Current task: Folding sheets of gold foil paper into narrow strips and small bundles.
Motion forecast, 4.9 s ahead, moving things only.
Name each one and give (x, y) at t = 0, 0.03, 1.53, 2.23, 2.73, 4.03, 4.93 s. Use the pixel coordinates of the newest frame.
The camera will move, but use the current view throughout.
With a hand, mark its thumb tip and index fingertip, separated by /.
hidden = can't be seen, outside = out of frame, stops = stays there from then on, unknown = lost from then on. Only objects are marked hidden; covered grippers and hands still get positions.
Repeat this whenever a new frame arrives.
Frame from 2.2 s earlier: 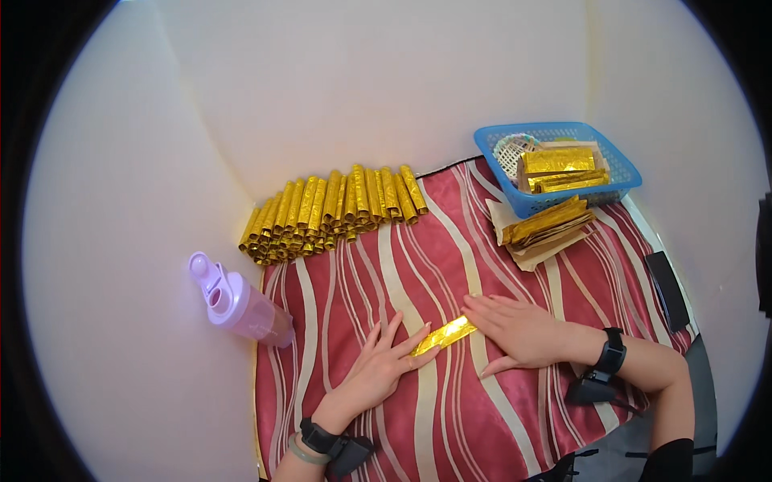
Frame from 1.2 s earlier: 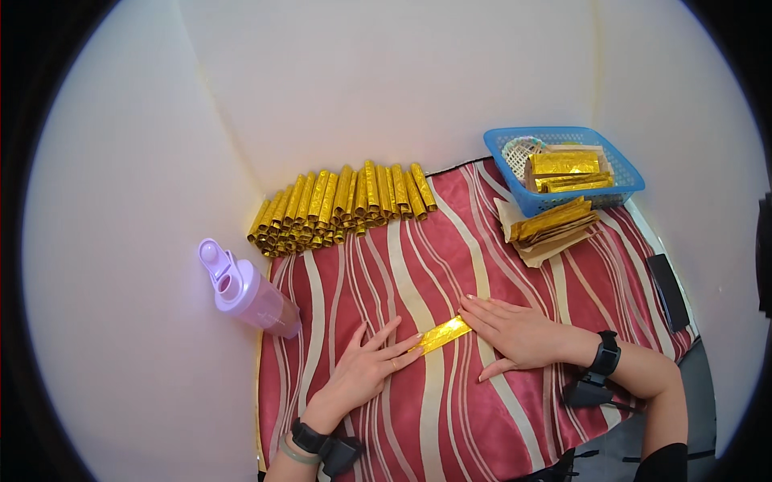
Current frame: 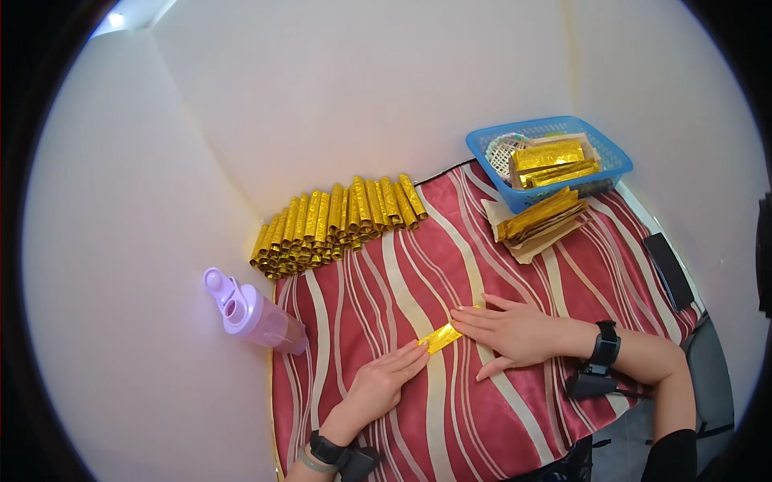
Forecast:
left hand: (397, 377)/(427, 352) (398, 377)/(428, 352) (394, 377)/(426, 355) (417, 376)/(428, 341) (415, 375)/(425, 346) (419, 364)/(425, 357) (418, 362)/(411, 352)
right hand: (476, 382)/(456, 320) (471, 387)/(451, 324) (488, 369)/(469, 309) (488, 372)/(469, 306) (482, 379)/(457, 319) (491, 324)/(481, 317) (483, 329)/(484, 314)

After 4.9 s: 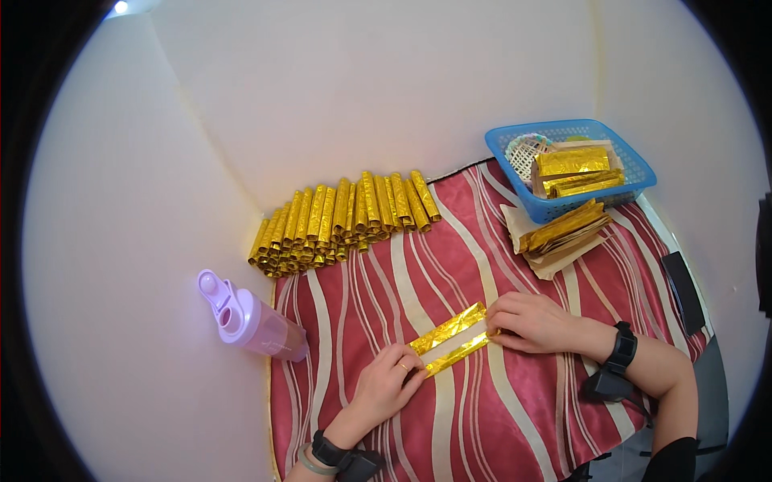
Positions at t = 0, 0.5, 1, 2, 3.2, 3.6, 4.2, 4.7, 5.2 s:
left hand: (424, 376)/(418, 365) (424, 373)/(423, 362) (425, 379)/(427, 372) (426, 376)/(420, 369) (424, 368)/(414, 365) (438, 383)/(441, 374) (428, 370)/(425, 361) (424, 369)/(420, 362) (422, 369)/(420, 364)
right hand: (494, 344)/(497, 329) (498, 341)/(493, 330) (504, 338)/(496, 331) (496, 333)/(496, 324) (496, 339)/(498, 329) (504, 353)/(492, 349) (490, 347)/(490, 336) stops

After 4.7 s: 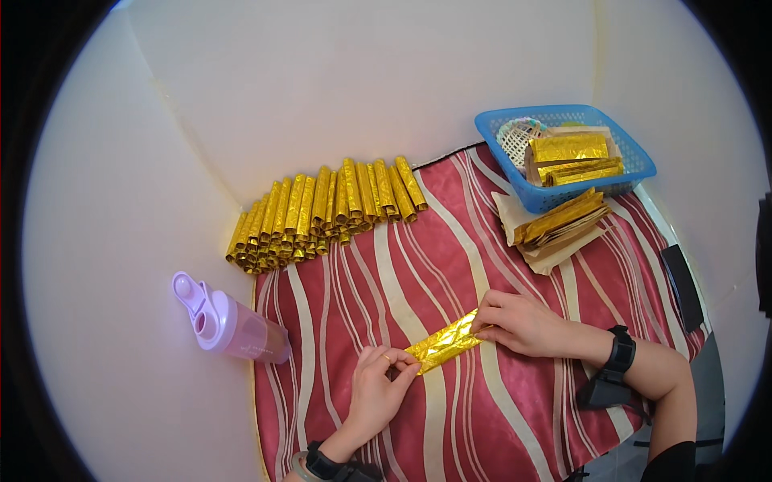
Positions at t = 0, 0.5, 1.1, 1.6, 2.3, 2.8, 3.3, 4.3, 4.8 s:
gold foil paper sheet: (444, 342) (445, 344) (447, 349) (449, 349) (440, 371) (440, 383) (439, 381) stops
left hand: (413, 368)/(408, 362) (410, 369)/(408, 363) (421, 380)/(423, 373) (417, 384)/(442, 370) (430, 377)/(421, 350) (428, 381)/(443, 364) (422, 392)/(440, 368) (418, 388)/(433, 368) (426, 383)/(448, 358)
right hand: (481, 338)/(480, 327) (484, 338)/(482, 329) (490, 348)/(472, 339) (490, 376)/(473, 341) (473, 446)/(452, 415) (483, 356)/(462, 350) (486, 361)/(455, 348) (488, 370)/(462, 362) (490, 377)/(463, 369)

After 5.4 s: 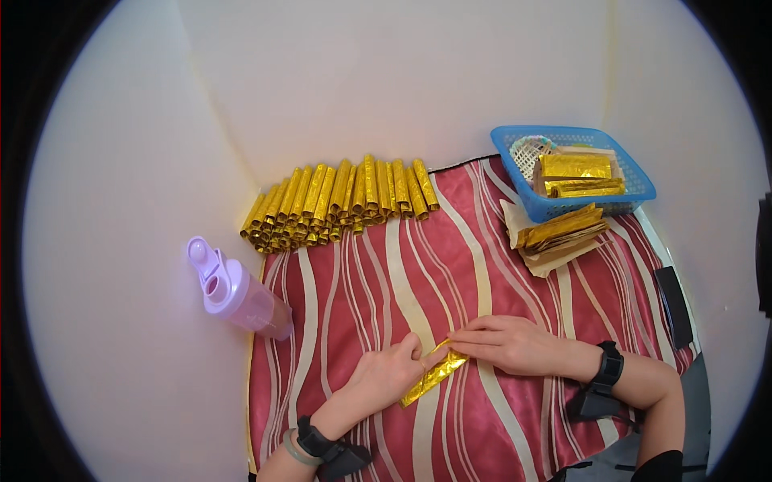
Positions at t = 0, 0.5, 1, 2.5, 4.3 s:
left hand: (416, 370)/(446, 347) (414, 367)/(442, 348) (416, 369)/(433, 343) (393, 382)/(406, 368) (390, 374)/(411, 347)
right hand: (480, 359)/(455, 345) (482, 357)/(457, 340) (468, 377)/(446, 348) (463, 386)/(443, 351) (459, 381)/(435, 353)

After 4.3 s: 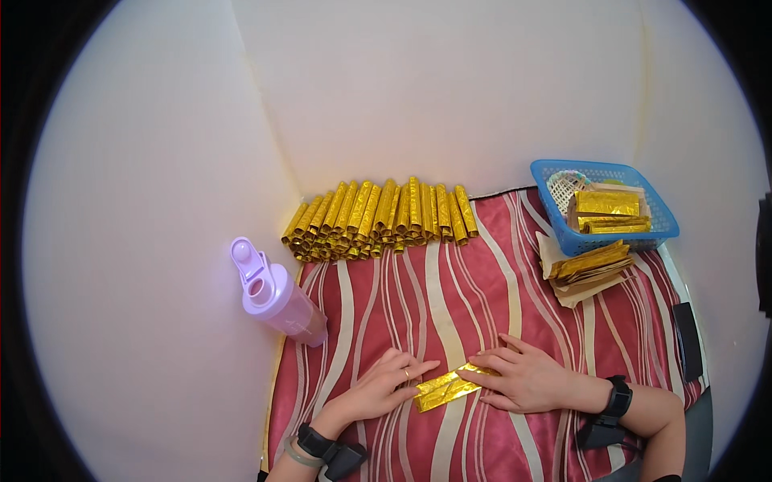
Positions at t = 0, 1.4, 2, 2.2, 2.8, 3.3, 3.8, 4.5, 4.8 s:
gold foil paper sheet: (449, 387) (462, 380) stops
left hand: (417, 389)/(440, 365) (425, 384)/(427, 374) (423, 381)/(424, 376) (424, 383)/(422, 377) (423, 382)/(451, 369) (420, 387)/(453, 371) (418, 385)/(432, 370) (418, 392)/(419, 382) (417, 390)/(420, 380)
right hand: (482, 401)/(463, 373) (490, 361)/(488, 356) (496, 356)/(493, 352) (496, 357)/(494, 351) (495, 375)/(478, 361) (498, 375)/(475, 358) (507, 367)/(482, 350) (504, 382)/(503, 368) (504, 381)/(504, 369)

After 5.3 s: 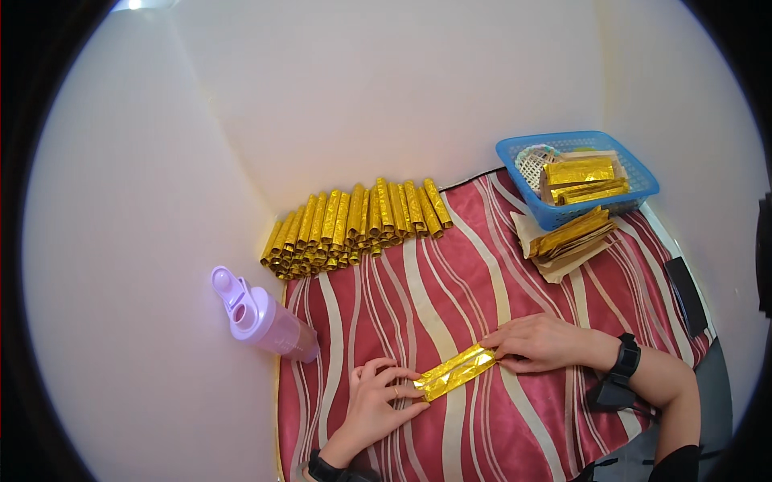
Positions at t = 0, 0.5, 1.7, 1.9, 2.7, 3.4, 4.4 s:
left hand: (419, 403)/(420, 396) (423, 402)/(420, 398) (434, 408)/(440, 381) (434, 407)/(425, 390) (425, 402)/(420, 395) (422, 401)/(420, 398) (424, 394)/(421, 384)

